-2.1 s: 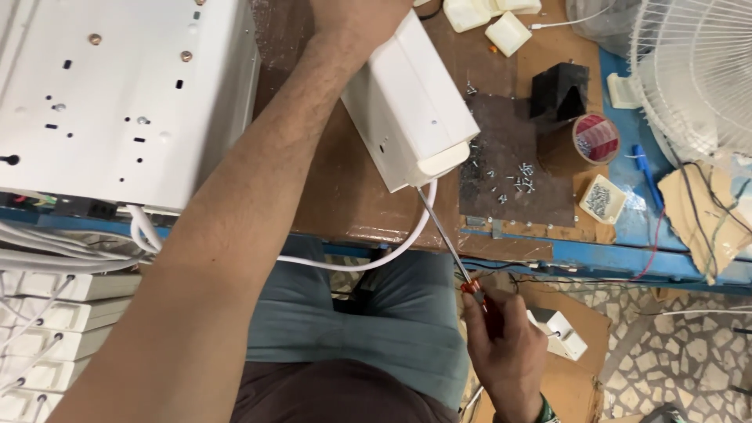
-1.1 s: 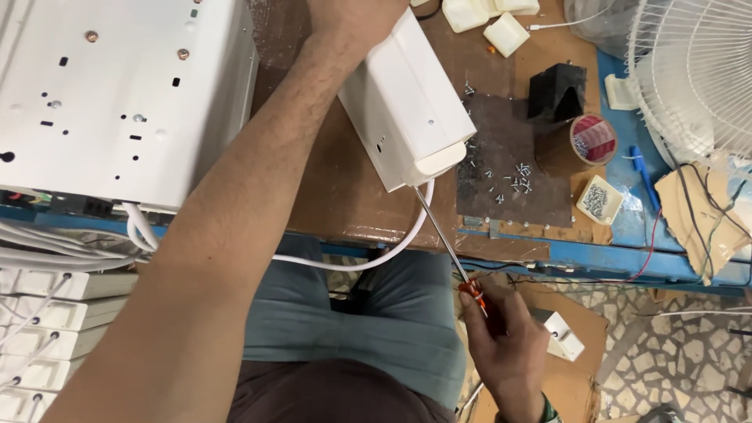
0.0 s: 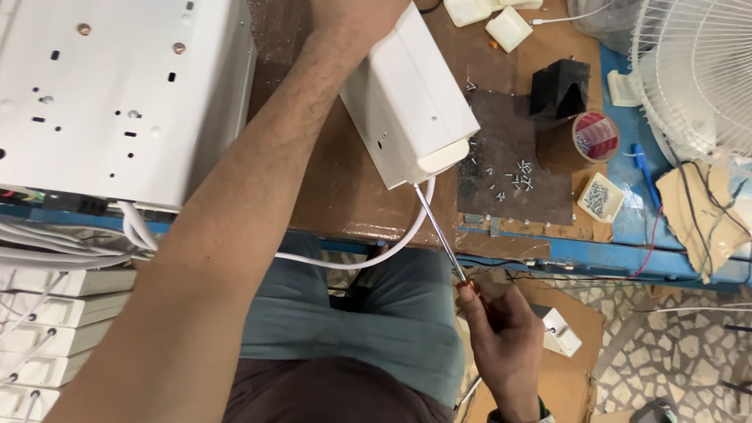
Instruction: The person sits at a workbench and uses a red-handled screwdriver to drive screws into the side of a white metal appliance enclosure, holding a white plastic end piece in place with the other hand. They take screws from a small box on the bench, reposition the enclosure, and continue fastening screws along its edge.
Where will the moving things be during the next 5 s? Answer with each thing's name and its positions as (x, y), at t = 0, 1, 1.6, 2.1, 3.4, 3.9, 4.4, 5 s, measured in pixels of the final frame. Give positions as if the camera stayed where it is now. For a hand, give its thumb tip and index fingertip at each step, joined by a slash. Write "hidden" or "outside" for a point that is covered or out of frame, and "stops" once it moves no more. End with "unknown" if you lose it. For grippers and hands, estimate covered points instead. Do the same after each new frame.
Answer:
narrow white metal enclosure: (401, 88) (404, 90) (402, 89) (398, 89) (399, 81) hidden hidden (380, 68)
right hand: (465, 293)/(474, 291) (467, 299)/(477, 289) (470, 295)/(471, 296) (469, 295)/(479, 286) (469, 297)/(480, 288) (468, 293)/(477, 283) (482, 280)/(455, 290) (455, 295)/(474, 285)

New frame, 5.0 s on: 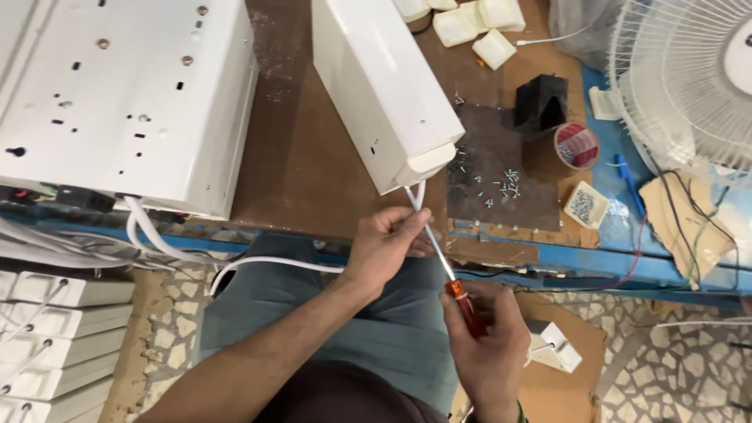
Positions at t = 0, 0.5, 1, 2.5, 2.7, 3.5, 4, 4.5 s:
left hand: (423, 214)/(431, 222) (413, 205)/(422, 196) (401, 206)/(412, 180) (399, 201)/(410, 179) stops
right hand: (451, 295)/(469, 285) (449, 299)/(468, 281) (458, 299)/(453, 284) (452, 308)/(458, 283) (465, 309)/(458, 286) (445, 308)/(457, 285) (440, 304)/(454, 278) (454, 304)/(441, 293)

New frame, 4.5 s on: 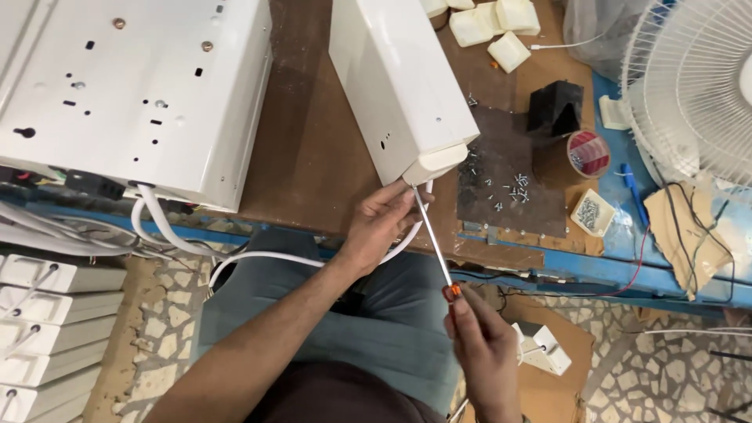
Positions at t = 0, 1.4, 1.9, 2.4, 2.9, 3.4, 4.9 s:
red-handled screwdriver: (448, 277) (452, 275) (449, 277) (444, 278) (445, 279) (449, 279) (451, 322)
left hand: (409, 196)/(422, 181) (405, 198)/(417, 181) (405, 196)/(418, 181) (406, 197)/(420, 183) (406, 196)/(421, 184) (412, 200)/(427, 197) (406, 214)/(418, 208)
right hand: (462, 302)/(449, 291) (459, 304)/(469, 284) (450, 303)/(465, 283) (453, 307)/(461, 289) (459, 309)/(461, 289) (462, 312)/(460, 296) (457, 355)/(461, 339)

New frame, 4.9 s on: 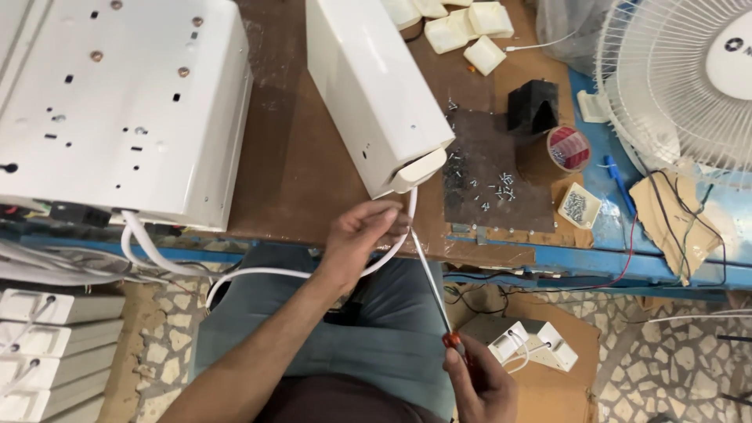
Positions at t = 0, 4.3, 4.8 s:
red-handled screwdriver: (445, 322) (435, 232) (461, 228)
left hand: (391, 217)/(403, 211) (530, 20)/(531, 4) outside
right hand: (452, 354)/(457, 338) (430, 245)/(443, 244) (452, 254)/(452, 260)

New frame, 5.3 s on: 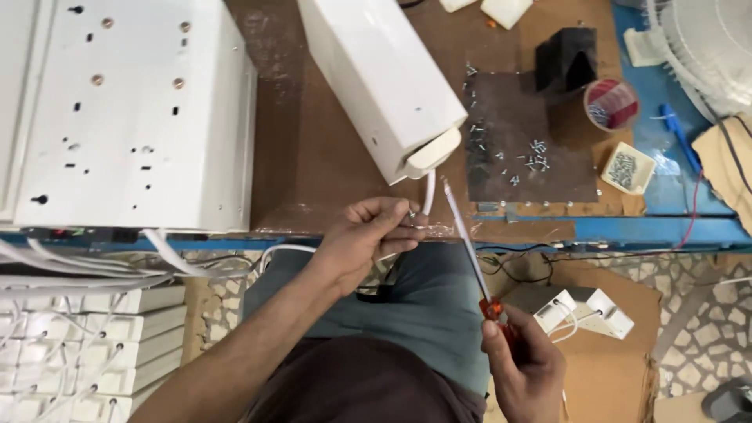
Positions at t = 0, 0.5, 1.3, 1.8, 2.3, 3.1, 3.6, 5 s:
red-handled screwdriver: (483, 288) (467, 297) (474, 293) (473, 288) (468, 277) (467, 277) (475, 263) (473, 317)
white plastic end piece: (432, 154) (432, 154) (432, 154) (432, 154) (435, 148) (412, 157) (400, 158) (473, 168)
small metal screw: (412, 214) (400, 196) (402, 203) (423, 186) (419, 179) hidden hidden (432, 234)
left hand: (399, 205)/(414, 209) (389, 188)/(401, 199) (394, 195)/(403, 200) (392, 182)/(411, 185) (402, 164)/(421, 167) (399, 167)/(416, 162) (387, 166)/(397, 169) (418, 225)/(422, 218)
right hand: (490, 326)/(495, 309) (475, 332)/(487, 314) (480, 323)/(496, 298) (481, 318)/(484, 309) (473, 305)/(477, 294) (469, 304)/(486, 289) (469, 287)/(486, 270) (483, 339)/(482, 335)

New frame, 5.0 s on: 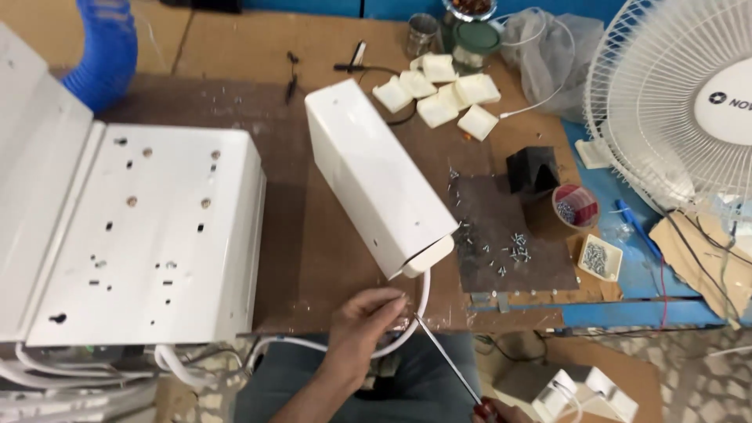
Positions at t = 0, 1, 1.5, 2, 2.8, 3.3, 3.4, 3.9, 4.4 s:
red-handled screwdriver: (468, 388) (482, 275) (486, 277) (462, 244) (464, 254) (534, 334) (533, 361) (521, 373) (512, 379)
small metal screw: hidden hidden hidden hidden hidden (493, 298) (482, 295) (475, 292) hidden
left hand: (399, 304)/(402, 296) (388, 302)/(383, 296) (494, 188)/(492, 150) (593, 243)/(588, 245) (641, 259)/(637, 254) (485, 300)/(497, 297) (467, 294)/(482, 295) (440, 295)/(459, 284) (454, 320)/(468, 300)
right hand: (481, 411)/(479, 407) (482, 298)/(493, 293) (484, 299)/(495, 293) (472, 304)/(481, 298) (472, 304)/(481, 299) (539, 365)/(529, 354) (541, 396)/(533, 384) (532, 406)/(528, 394) (523, 410)/(520, 397)

